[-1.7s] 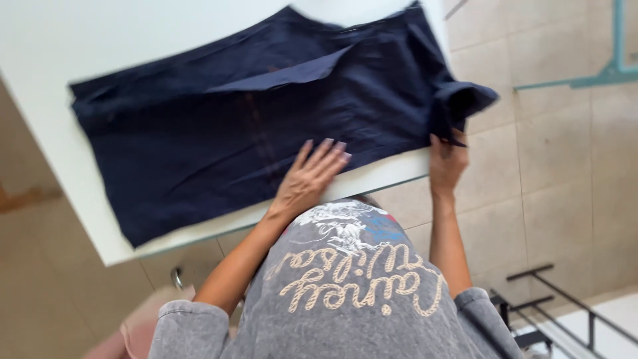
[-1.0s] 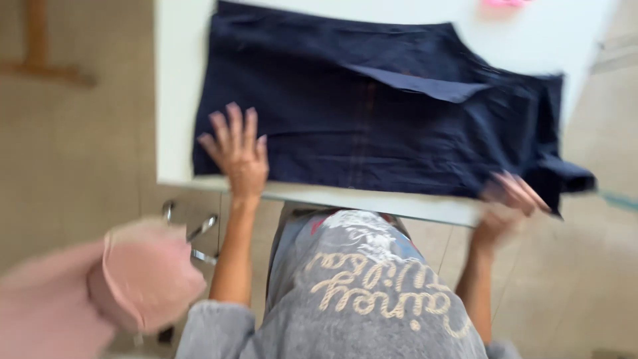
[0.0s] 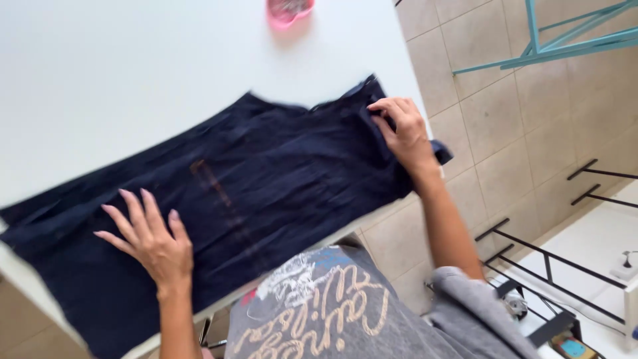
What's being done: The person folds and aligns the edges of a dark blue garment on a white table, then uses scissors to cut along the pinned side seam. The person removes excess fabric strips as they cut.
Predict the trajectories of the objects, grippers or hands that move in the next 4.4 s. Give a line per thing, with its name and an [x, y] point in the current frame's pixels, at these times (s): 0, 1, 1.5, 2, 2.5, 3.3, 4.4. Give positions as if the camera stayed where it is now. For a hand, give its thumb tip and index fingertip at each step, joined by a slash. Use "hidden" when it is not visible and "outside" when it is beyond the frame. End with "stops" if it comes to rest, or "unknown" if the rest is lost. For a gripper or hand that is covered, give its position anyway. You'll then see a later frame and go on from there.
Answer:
dark blue garment: [239, 204] [267, 185] [278, 174] [275, 175] [283, 173] stops
left hand: [179, 207]/[158, 184] [281, 165]/[272, 140] [353, 144]/[357, 115] [348, 135]/[343, 103] [350, 135]/[348, 104] [350, 136]/[340, 102] [399, 136]/[399, 102]
right hand: [371, 117]/[367, 109] [420, 94]/[425, 89] [379, 114]/[384, 108] [387, 102]/[389, 109] [382, 105]/[388, 103] [381, 102]/[386, 108] [412, 144]/[414, 142]

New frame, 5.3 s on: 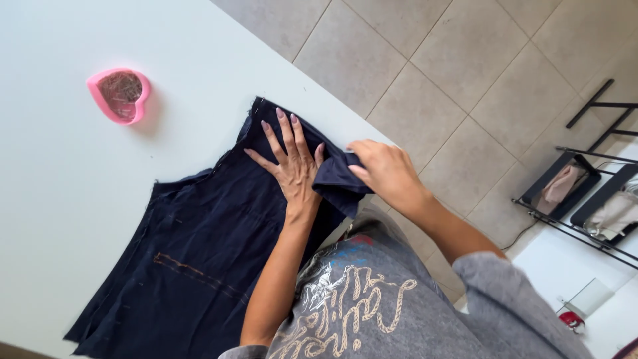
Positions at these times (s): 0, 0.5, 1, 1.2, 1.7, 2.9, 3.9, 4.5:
dark blue garment: [207, 244] [206, 262] [204, 268] [198, 267] [197, 268] [197, 269] [206, 264] [211, 267]
left hand: [321, 143]/[293, 116] [320, 142]/[288, 120] [250, 150]/[243, 129] [238, 149]/[222, 127] [227, 138]/[225, 137] [222, 146]/[233, 135] [278, 174]/[273, 154] [276, 178]/[272, 157]
right hand: [351, 169]/[349, 146] [342, 128]/[344, 110] [278, 158]/[263, 132] [268, 154]/[252, 128] [277, 130]/[248, 112] [281, 120]/[252, 104] [285, 165]/[267, 137] [286, 165]/[267, 137]

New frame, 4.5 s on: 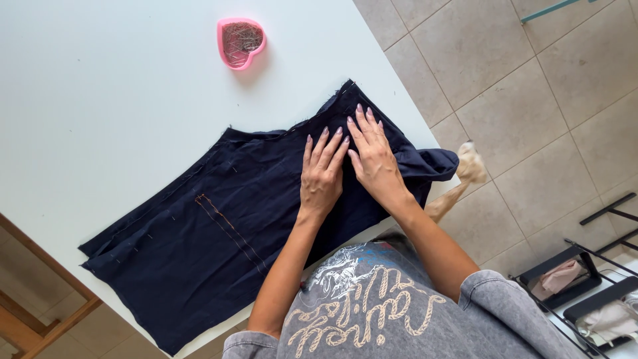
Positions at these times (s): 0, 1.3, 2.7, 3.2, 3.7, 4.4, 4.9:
dark blue garment: [254, 217] [237, 213] [229, 214] [237, 211] stops
sewing pin: hidden hidden [251, 152] [263, 176] [258, 164] [249, 168] [251, 174]
left hand: [339, 160]/[347, 138] [241, 143]/[238, 141] [243, 138]/[246, 128] [275, 154]/[266, 142] [254, 149]/[257, 142] [240, 140]/[241, 129] [241, 148]/[230, 148]

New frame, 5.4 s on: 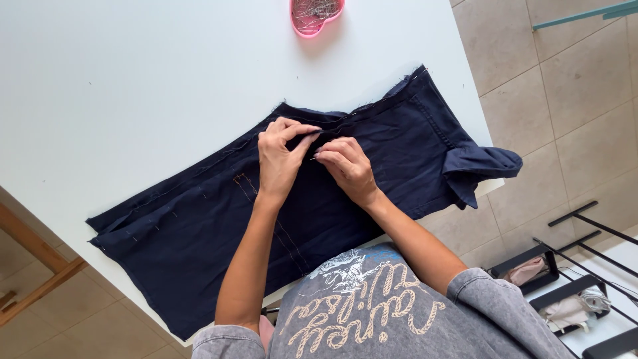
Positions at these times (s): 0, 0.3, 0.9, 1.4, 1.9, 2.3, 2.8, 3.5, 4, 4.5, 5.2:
sewing pin: [314, 158] [315, 149] [314, 144] [320, 132] hidden hidden hidden hidden hidden hidden hidden
left hand: [318, 135]/[317, 132] [311, 127]/[309, 124] [310, 126]/[301, 114] [314, 124]/[305, 119] [317, 139]/[313, 135] [319, 134]/[318, 117] [319, 140]/[318, 122] [321, 144]/[327, 131] [325, 145]/[332, 129] [327, 145]/[330, 134] [308, 117]/[315, 109]
right hand: [319, 156]/[317, 156] [318, 147]/[317, 146] [317, 143]/[318, 142] [321, 135]/[322, 132] [319, 137]/[320, 133] [322, 141]/[322, 136] [322, 142]/[330, 140] [328, 144]/[335, 139] [335, 146]/[338, 138] [334, 144]/[342, 142] [340, 145]/[342, 129]

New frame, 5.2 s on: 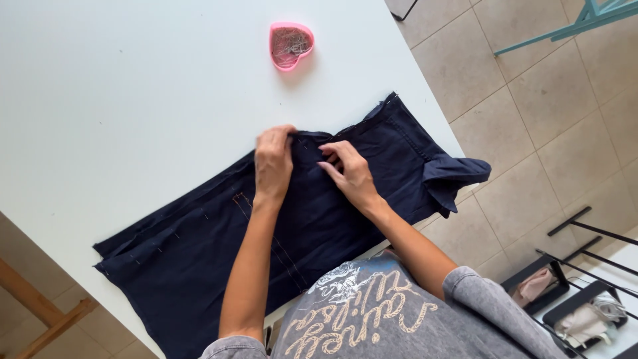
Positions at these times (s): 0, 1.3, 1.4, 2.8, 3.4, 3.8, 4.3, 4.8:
dark blue garment: [289, 214] [284, 218] [286, 220] [263, 238] [275, 239] [269, 244] [276, 229] [267, 235]
left hand: [290, 140]/[295, 132] [326, 159]/[325, 136] [326, 160]/[324, 135] [125, 267]/[90, 270] [135, 258]/[124, 257] [124, 259]/[118, 254] [120, 256]/[115, 250] [114, 257]/[105, 258]
right hand: [322, 163]/[321, 148] [342, 140]/[340, 121] [332, 143]/[334, 126] [274, 195]/[259, 177] [275, 198]/[259, 182] [276, 196]/[262, 181] [288, 194]/[274, 177] [409, 93]/[409, 81]

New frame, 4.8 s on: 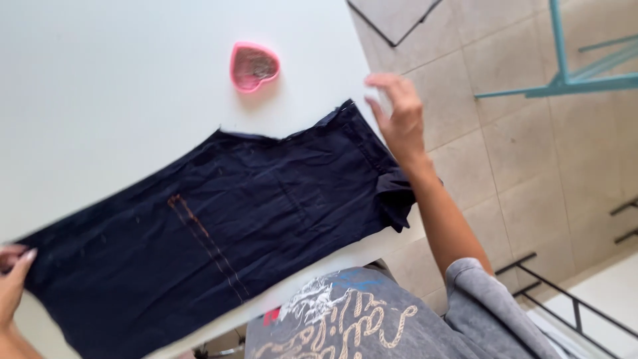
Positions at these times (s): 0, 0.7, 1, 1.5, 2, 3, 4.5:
dark blue garment: [219, 231] [205, 246] [146, 261] [141, 280] [194, 253] [72, 270] [111, 228]
left hand: [34, 244]/[24, 244] [37, 252]/[30, 248] [22, 253]/[16, 252] [25, 243]/[5, 245] [57, 219]/[44, 206] outside/[11, 228] outside
right hand: [362, 97]/[361, 84] [263, 53]/[266, 49] [217, 124]/[220, 133] outside outside outside [7, 260]/[30, 249]

